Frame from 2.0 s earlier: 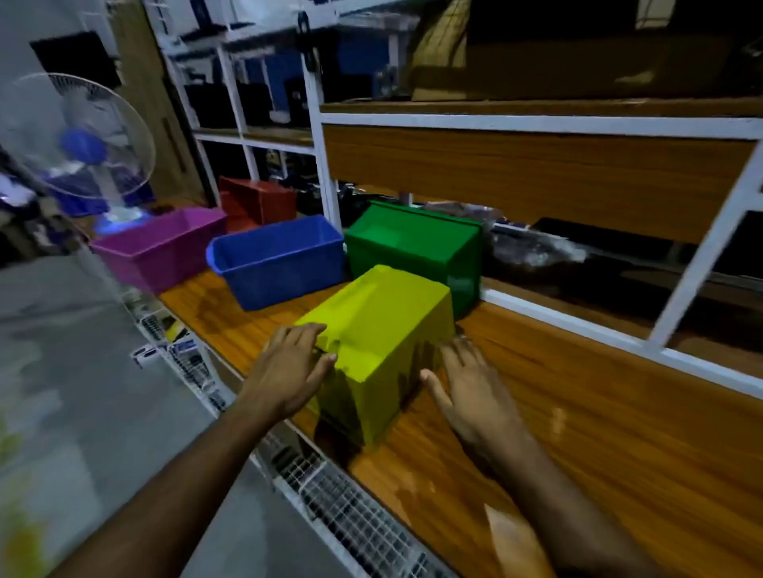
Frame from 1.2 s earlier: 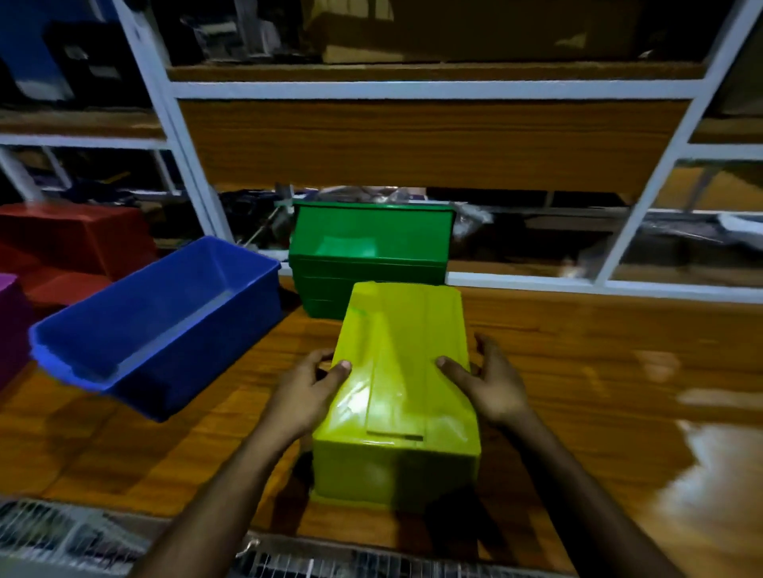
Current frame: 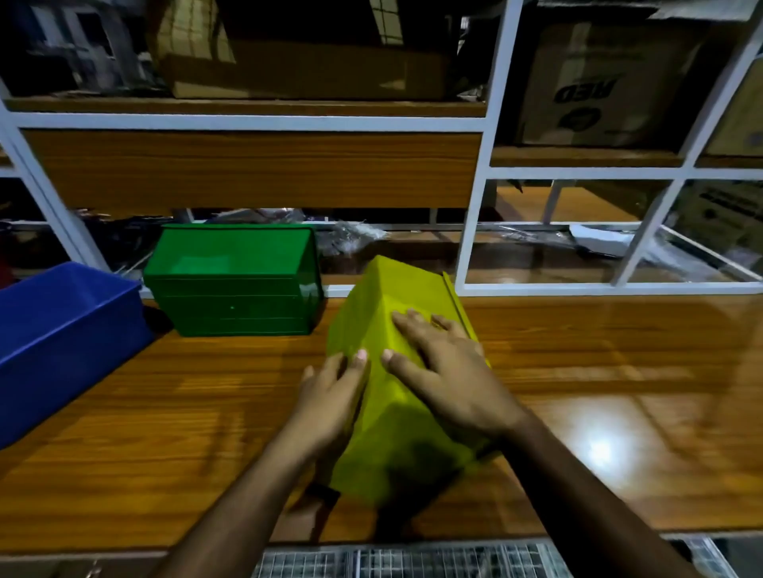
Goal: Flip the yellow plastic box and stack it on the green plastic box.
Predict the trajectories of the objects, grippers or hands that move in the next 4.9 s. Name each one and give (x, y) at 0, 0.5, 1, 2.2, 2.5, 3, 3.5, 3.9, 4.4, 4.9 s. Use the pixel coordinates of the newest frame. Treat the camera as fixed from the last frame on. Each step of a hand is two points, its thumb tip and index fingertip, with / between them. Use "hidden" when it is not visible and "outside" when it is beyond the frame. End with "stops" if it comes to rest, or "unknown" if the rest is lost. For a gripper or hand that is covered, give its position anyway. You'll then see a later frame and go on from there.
yellow plastic box: (399, 387) (378, 382) (346, 384) (351, 447) (334, 432) (344, 394) (387, 407) (623, 472) outside outside
left hand: (370, 350)/(358, 354) (343, 372)/(322, 342) (295, 330)/(301, 342) (337, 361)/(339, 355) (305, 346)/(308, 339) (284, 364)/(279, 365) (315, 367)/(325, 359) (530, 407)/(550, 398) outside outside
right hand: (388, 356)/(391, 309) (396, 355)/(409, 324) (406, 349)/(412, 339) (394, 374)/(379, 359) (401, 357)/(397, 319) (411, 368)/(416, 381) (466, 387)/(461, 391) (762, 507)/(730, 492) outside outside

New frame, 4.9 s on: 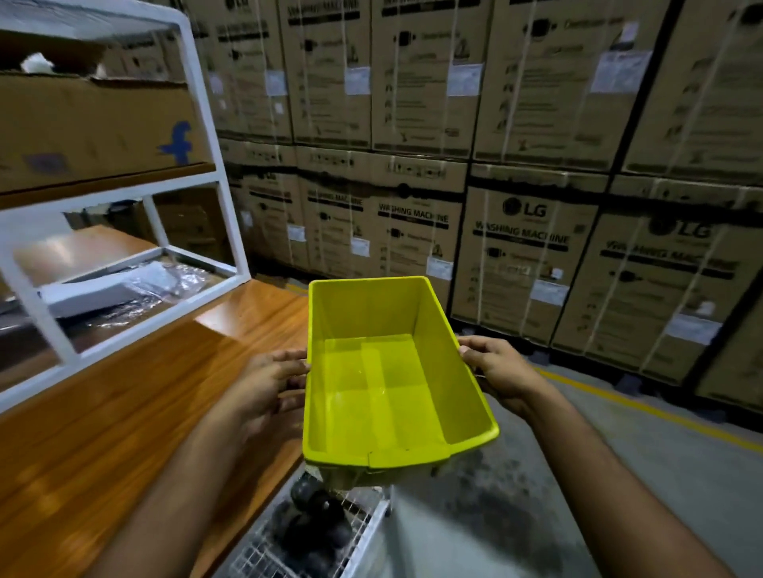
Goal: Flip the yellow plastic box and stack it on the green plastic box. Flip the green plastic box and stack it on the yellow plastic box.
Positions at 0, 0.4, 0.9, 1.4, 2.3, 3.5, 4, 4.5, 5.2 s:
yellow plastic box: (386, 378) (350, 328) (311, 322) stops
left hand: (308, 368)/(315, 356) (300, 318)/(303, 308) (294, 316)/(288, 310) (306, 323)/(291, 315) (306, 324)/(295, 314) (308, 322)/(298, 314) (307, 311)/(294, 311) (298, 315)/(268, 302) outside
right hand: (460, 348)/(442, 346) (404, 277)/(392, 278) (362, 266)/(353, 273) (366, 268)/(357, 274) (366, 267)/(357, 273) (367, 265)/(359, 272) (367, 257)/(360, 266) (345, 264)/(324, 256) (68, 525)/(8, 492)

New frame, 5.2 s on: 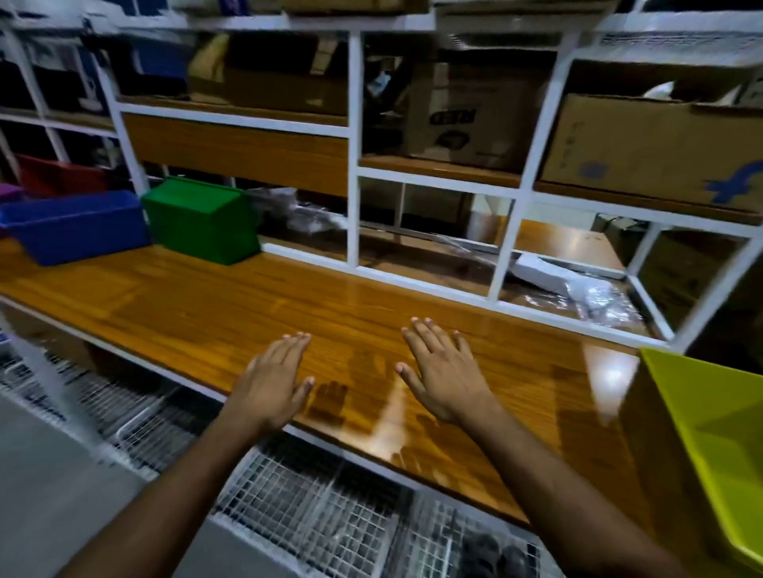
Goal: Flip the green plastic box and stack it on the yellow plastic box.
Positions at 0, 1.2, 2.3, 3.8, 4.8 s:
green plastic box: (203, 219) (203, 219) (251, 243) (251, 280) (259, 291)
left hand: (315, 371)/(307, 327) (163, 225)/(164, 200) (173, 203)/(178, 178) (173, 214)/(181, 212) (159, 232)/(169, 235)
right hand: (398, 360)/(405, 324) (190, 234)/(206, 215) (172, 225)/(195, 208) (211, 223)/(210, 227) (225, 247)/(219, 247)

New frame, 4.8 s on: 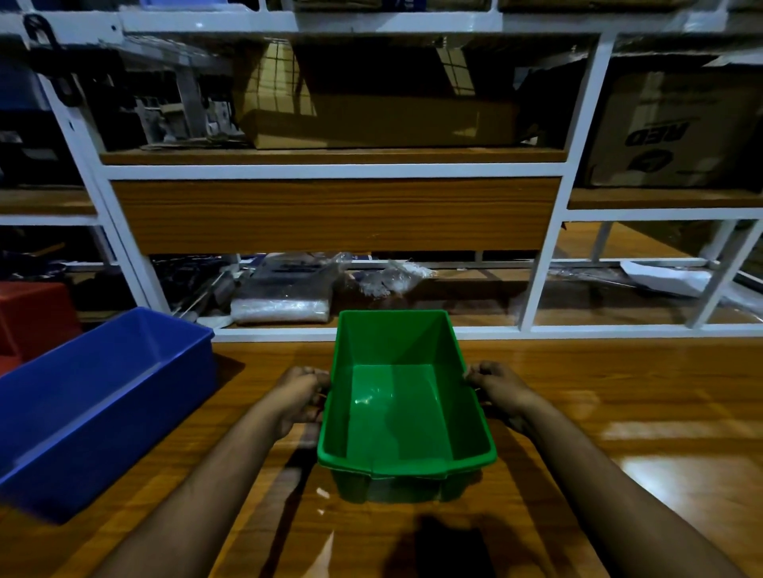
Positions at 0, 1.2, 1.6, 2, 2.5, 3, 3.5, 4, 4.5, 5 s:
green plastic box: (403, 399) outside hidden outside outside outside outside outside outside outside
left hand: (331, 383)/(336, 381) outside outside outside outside outside outside outside outside outside
right hand: (464, 376)/(463, 379) outside unknown

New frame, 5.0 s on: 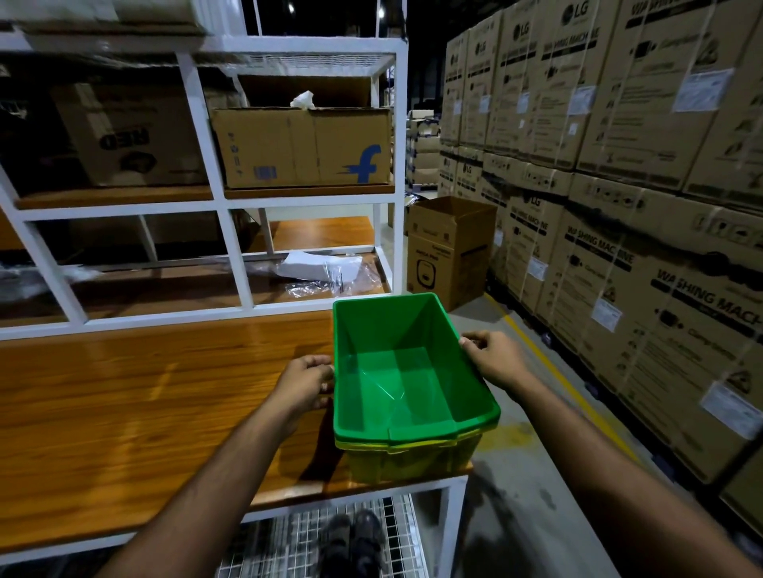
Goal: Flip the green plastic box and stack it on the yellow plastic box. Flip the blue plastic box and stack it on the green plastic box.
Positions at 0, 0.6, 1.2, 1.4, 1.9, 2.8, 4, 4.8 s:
green plastic box: (405, 371) (416, 336) stops
left hand: (329, 368)/(335, 359) (127, 417)/(133, 395) outside outside outside outside outside outside
right hand: (462, 340)/(460, 338) (215, 391)/(225, 353) outside outside outside outside outside outside

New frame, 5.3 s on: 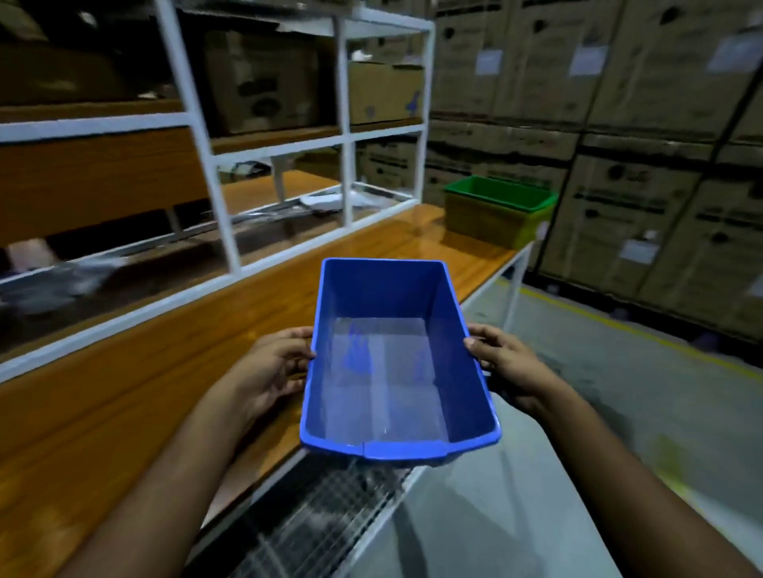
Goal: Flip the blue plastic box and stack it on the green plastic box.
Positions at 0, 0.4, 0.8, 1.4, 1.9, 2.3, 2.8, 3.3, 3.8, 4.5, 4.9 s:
blue plastic box: (392, 360) (520, 304) (559, 220) (529, 174) (520, 166) (520, 173) (509, 193) stops
left hand: (313, 357)/(329, 334) (466, 285)/(473, 272) (511, 196)/(518, 188) (499, 152)/(499, 148) (504, 151)/(503, 146) (509, 161)/(509, 155) (502, 192)/(500, 187) (504, 193)/(502, 189) (505, 192)/(502, 188) (503, 193)/(501, 188) (496, 182)/(488, 181)
right hand: (464, 341)/(454, 333) (590, 288)/(580, 283) (624, 196)/(612, 195) (569, 146)/(560, 149) (543, 138)/(534, 142) (539, 145)/(530, 150) (526, 176)/(520, 178) (526, 178)/(520, 185) (526, 175)/(521, 183) (527, 175)/(524, 184) (528, 164)/(522, 165)

